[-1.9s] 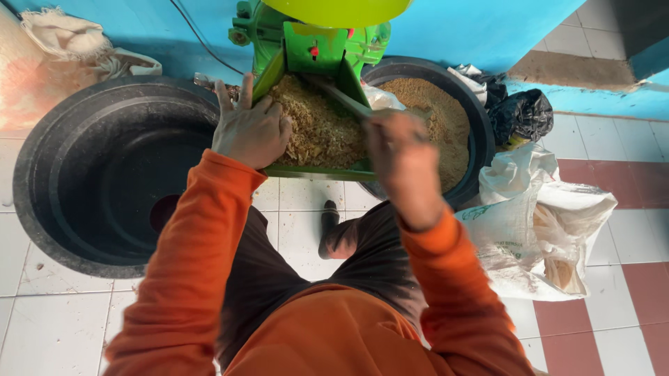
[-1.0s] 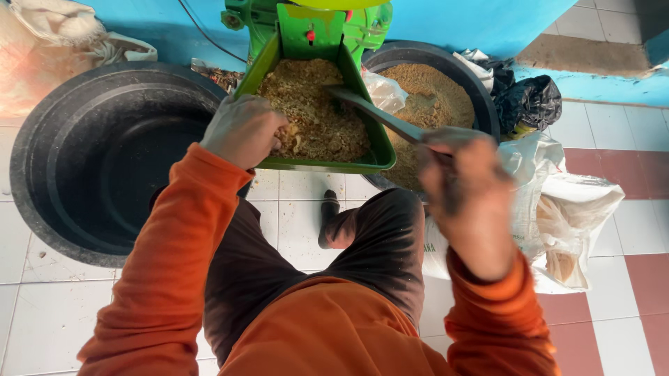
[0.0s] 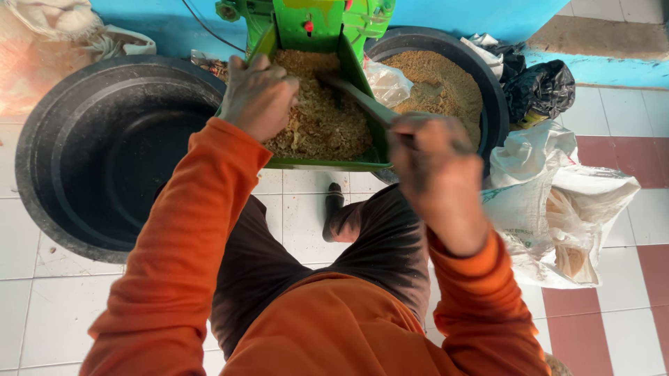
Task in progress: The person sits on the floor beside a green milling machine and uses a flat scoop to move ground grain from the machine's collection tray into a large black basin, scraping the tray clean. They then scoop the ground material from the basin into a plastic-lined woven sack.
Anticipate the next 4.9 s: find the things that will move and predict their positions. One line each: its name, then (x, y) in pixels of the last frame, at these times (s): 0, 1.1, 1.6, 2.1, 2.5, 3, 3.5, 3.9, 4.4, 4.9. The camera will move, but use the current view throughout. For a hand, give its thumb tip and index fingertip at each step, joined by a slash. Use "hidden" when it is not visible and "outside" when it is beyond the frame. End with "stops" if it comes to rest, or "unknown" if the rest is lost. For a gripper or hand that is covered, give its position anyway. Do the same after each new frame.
flat wooden spatula: (376, 110) (365, 109) (340, 107) (373, 122) (374, 104) (398, 127) (365, 110) (355, 101) (323, 99) (347, 96)
left hand: (288, 100)/(289, 100) (292, 87)/(284, 86) (298, 93)/(282, 91) (271, 87)/(281, 74) (312, 108)/(316, 109) (312, 109)/(315, 109) (260, 93)/(255, 98) (118, 202)/(114, 204) (198, 351)/(193, 351) (138, 226)/(130, 220)
right hand: (403, 141)/(411, 135) (382, 142)/(389, 139) (352, 132)/(360, 130) (403, 146)/(413, 140) (401, 138)/(410, 136) (426, 157)/(439, 157) (383, 150)/(390, 144) (369, 130)/(372, 127) (340, 125)/(344, 122) (378, 132)/(378, 123)

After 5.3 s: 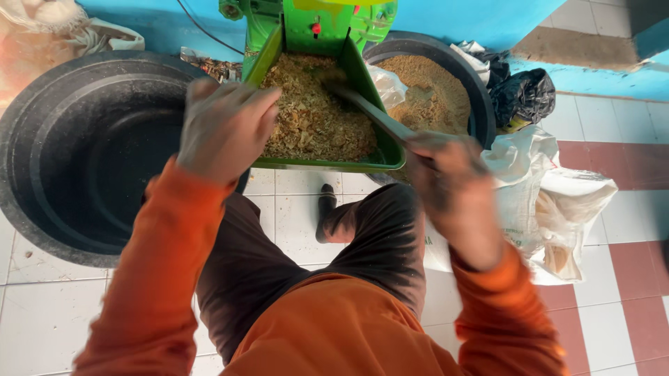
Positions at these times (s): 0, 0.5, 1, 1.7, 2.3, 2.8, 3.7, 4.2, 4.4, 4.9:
flat wooden spatula: (385, 120) (358, 95) (339, 111) (332, 105) (350, 92) (443, 153) (359, 101) (404, 137) (380, 115) (389, 115)
left hand: (273, 110)/(276, 95) (280, 113)/(272, 118) (279, 115)/(272, 123) (284, 118)/(282, 107) (285, 118)/(280, 109) (291, 133)/(288, 114) (290, 131)/(291, 113) (333, 133)/(341, 132) (309, 118)/(319, 118) (280, 65)/(289, 63)
right hand: (415, 161)/(422, 155) (364, 128)/(373, 124) (366, 153)/(373, 148) (337, 139)/(342, 134) (363, 123)/(367, 117) (495, 178)/(514, 169) (368, 132)/(373, 127) (429, 172)/(437, 167) (390, 152)/(397, 144) (398, 145)/(411, 141)

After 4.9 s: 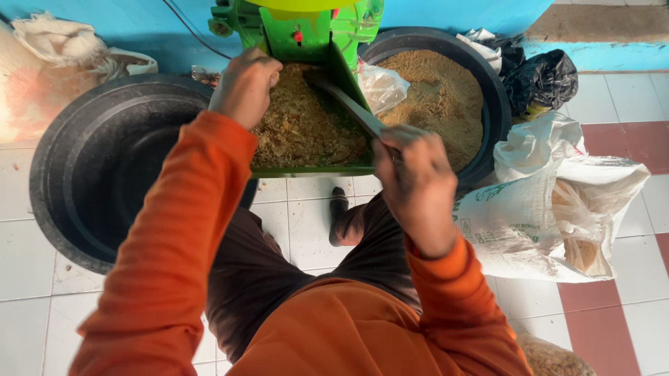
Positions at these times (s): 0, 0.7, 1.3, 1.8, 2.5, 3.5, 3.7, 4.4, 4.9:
flat wooden spatula: (364, 116) (362, 124) (346, 118) (322, 100) (306, 132) (341, 112) (328, 99) (456, 174) (346, 107)
left hand: (268, 75)/(277, 72) (268, 120)/(267, 111) (271, 120)/(269, 112) (271, 122)/(267, 124) (271, 120)/(266, 127) (291, 146)/(296, 131) (279, 139)/(291, 129) (314, 128)/(310, 125) (296, 125)/(292, 109)
right hand: (378, 145)/(387, 140) (372, 153)/(382, 154) (355, 144)/(358, 144) (334, 131)/(334, 129) (327, 157)/(334, 155) (366, 153)/(368, 149) (338, 130)/(343, 124) (527, 204)/(543, 186) (367, 145)/(369, 136)

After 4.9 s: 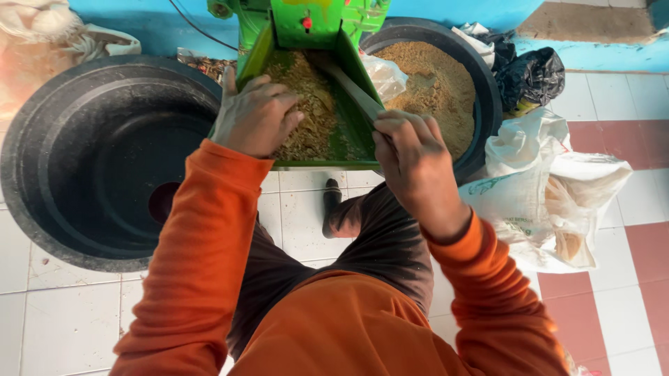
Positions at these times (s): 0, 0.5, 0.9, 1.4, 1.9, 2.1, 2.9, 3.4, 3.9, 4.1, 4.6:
flat wooden spatula: (364, 100) (389, 107) (370, 106) (342, 85) (387, 136) (345, 99) (394, 139) (318, 105) (376, 120) (362, 111) (372, 96)
left hand: (302, 116)/(297, 100) (308, 128)/(303, 113) (300, 122)/(297, 105) (295, 126)/(291, 113) (282, 118)/(285, 112) (282, 113)/(282, 114) (281, 78)/(287, 80) (279, 115)/(276, 113) (282, 125)/(279, 110) (268, 133)/(264, 132) (283, 106)/(275, 117)
right hand: (382, 140)/(388, 131) (423, 151)/(428, 142) (396, 136)/(402, 133) (356, 118)/(357, 110) (421, 174)/(424, 163) (361, 135)/(363, 127) (437, 172)/(441, 163) (336, 147)/(337, 140) (406, 157)/(409, 148) (391, 156)/(391, 150) (406, 131)/(406, 121)

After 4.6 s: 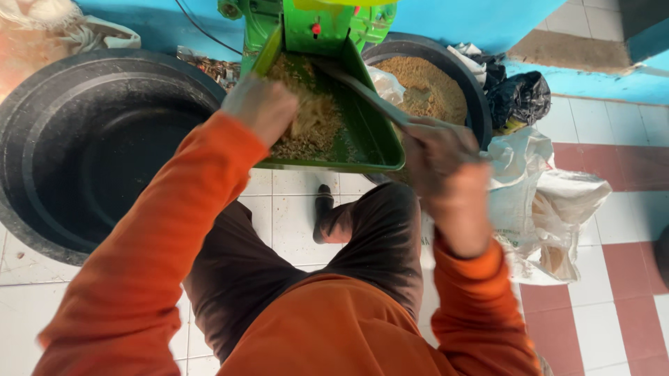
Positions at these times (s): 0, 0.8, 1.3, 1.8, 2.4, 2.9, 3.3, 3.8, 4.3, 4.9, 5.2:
flat wooden spatula: (380, 104) (387, 121) (357, 98) (322, 125) (327, 109) (359, 143) (303, 101) (327, 101) (395, 142) (376, 124) (350, 115)
left hand: (287, 109)/(279, 120) (266, 115)/(264, 120) (273, 126)/(258, 134) (288, 135)/(265, 153) (298, 137)/(283, 133) (226, 80)/(223, 49) (242, 95)/(244, 64) (306, 146)/(292, 138) (311, 139)/(301, 115) (298, 131)/(292, 121) (301, 128)/(297, 114)
right hand: (412, 140)/(412, 130) (406, 149)/(411, 140) (376, 131)/(377, 119) (338, 160)/(340, 153) (340, 151)/(343, 144) (402, 173)/(409, 158) (305, 135)/(309, 127) (333, 139)/(334, 131) (423, 183)/(427, 173) (412, 162)/(414, 154) (382, 154)/(384, 145)

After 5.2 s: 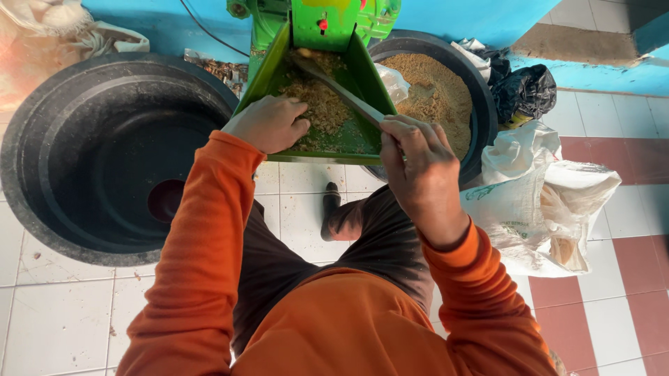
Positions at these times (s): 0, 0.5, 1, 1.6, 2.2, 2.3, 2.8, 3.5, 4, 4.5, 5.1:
flat wooden spatula: (359, 104) (342, 108) (400, 113) (277, 27) (265, 16) (265, 15) (265, 26) (273, 29) (252, 40) (275, 53) (277, 69)
left hand: (309, 123)/(305, 109) (306, 122)/(301, 112) (357, 123)/(360, 80) (297, 30)/(283, 37) (281, 18)/(268, 31) (285, 18)/(265, 30) (281, 25)/(265, 37) (290, 40)/(268, 52) (280, 39)/(266, 46) (289, 57)/(281, 46) (300, 62)/(284, 52)
right hand: (389, 141)/(391, 132) (350, 140)/(352, 129) (421, 129)/(430, 120) (305, 131)/(290, 153) (284, 121)/(270, 113) (290, 127)/(269, 130) (308, 132)/(290, 121) (348, 158)/(346, 145) (349, 107)/(350, 93) (346, 127)/(346, 126) (333, 134)/(340, 136)

